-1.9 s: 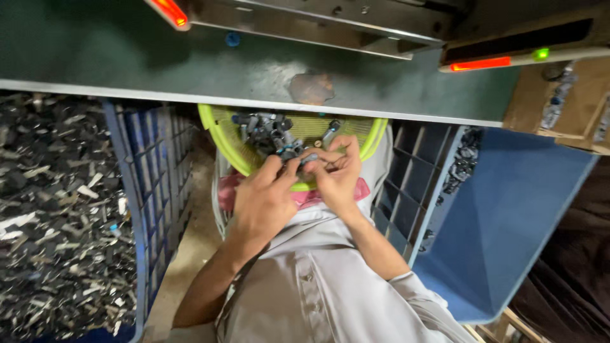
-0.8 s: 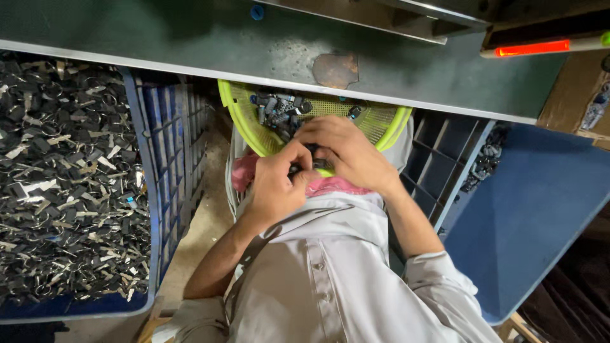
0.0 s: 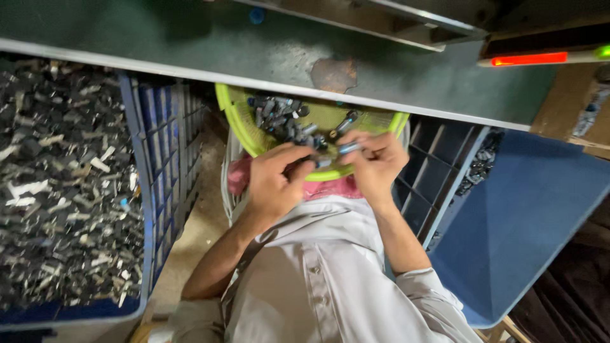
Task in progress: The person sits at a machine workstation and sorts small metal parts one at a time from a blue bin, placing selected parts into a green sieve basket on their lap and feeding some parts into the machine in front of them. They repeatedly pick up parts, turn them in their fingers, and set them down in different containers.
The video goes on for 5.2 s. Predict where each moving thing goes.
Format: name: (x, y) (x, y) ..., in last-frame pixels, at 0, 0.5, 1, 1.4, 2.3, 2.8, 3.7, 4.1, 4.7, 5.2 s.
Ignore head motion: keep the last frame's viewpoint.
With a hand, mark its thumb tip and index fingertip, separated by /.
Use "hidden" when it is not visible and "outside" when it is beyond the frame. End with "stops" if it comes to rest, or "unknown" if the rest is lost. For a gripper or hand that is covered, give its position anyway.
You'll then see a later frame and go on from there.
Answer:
bunch of small dark metal parts: (299, 166) (278, 173) (279, 159) (287, 157) (284, 169) (289, 167) (298, 166) (297, 163) (271, 169) (263, 176)
small blue-tipped gray part: (350, 149) (387, 60) hidden hidden hidden hidden hidden hidden hidden hidden
small blue-tipped gray part: hidden hidden hidden (320, 147) (389, 73) hidden hidden hidden hidden hidden
small blue-tipped gray part: hidden hidden hidden hidden hidden hidden (331, 141) (321, 143) outside hidden
left hand: (306, 161)/(308, 153) (283, 147)/(288, 157) (297, 158)/(291, 137) (310, 161)/(305, 141) (278, 140)/(290, 155) (296, 151)/(303, 142) (314, 158)/(321, 137) (310, 160)/(312, 142) (255, 147)/(270, 150) (269, 162)/(273, 141)
right hand: (350, 145)/(363, 142) (385, 61)/(413, 57) unknown

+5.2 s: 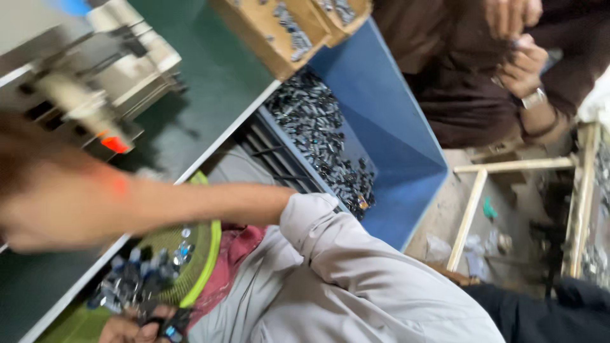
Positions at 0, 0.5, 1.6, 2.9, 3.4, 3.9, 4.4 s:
bunch of small dark metal parts: (166, 326) (148, 309) (140, 297) (154, 303) (152, 295) (156, 300) (152, 304)
small blue-tipped gray part: hidden hidden (170, 246) (171, 205) (100, 219) hidden hidden
left hand: (155, 314)/(141, 296) (144, 292)/(129, 276) (157, 287)/(138, 278) (165, 298)/(150, 287) (143, 297)/(138, 285) (138, 305)/(132, 299) (159, 298)/(146, 293)
right hand: (18, 245)/outside (155, 294)/(139, 292) (160, 262)/(146, 256) (174, 203)/(168, 202) (103, 222)/(103, 197) outside (180, 264)/(165, 261)

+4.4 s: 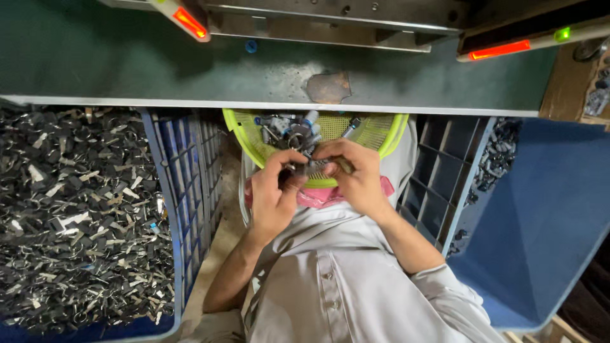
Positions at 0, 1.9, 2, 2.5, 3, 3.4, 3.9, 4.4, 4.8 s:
bunch of small dark metal parts: (294, 171) (307, 183) (305, 183) (290, 181) (288, 176) (286, 178) (284, 171) stops
small blue-tipped gray part: hidden hidden hidden (326, 156) (334, 147) (351, 140) (354, 78) outside outside
left hand: (300, 172)/(298, 161) (307, 176)/(322, 159) (307, 172)/(321, 161) (317, 168)/(313, 148) (297, 173)/(313, 162) (289, 174)/(291, 168) (277, 162)/(282, 158) (272, 163)/(276, 160) (273, 167)/(280, 166)
right hand: (324, 166)/(323, 154) (406, 29)/(397, 13) (361, 101)/(350, 117) (338, 154)/(334, 151) (333, 149)/(347, 141) (348, 153)/(357, 123) outside (396, 2)/(381, 1) (317, 152)/(313, 142)

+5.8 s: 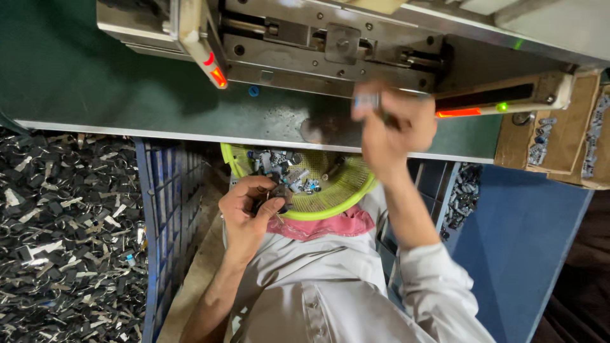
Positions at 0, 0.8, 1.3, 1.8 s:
bunch of small dark metal parts: (274, 198) (272, 207) stops
small blue-tipped gray part: hidden hidden (301, 199) (340, 172)
left hand: (281, 199)/(270, 186) (285, 203)/(281, 192) (288, 200)/(289, 194) (289, 206)/(286, 197)
right hand: (366, 97)/(384, 97) (339, 171)/(322, 167) (305, 202)/(316, 190) (337, 178)/(349, 160)

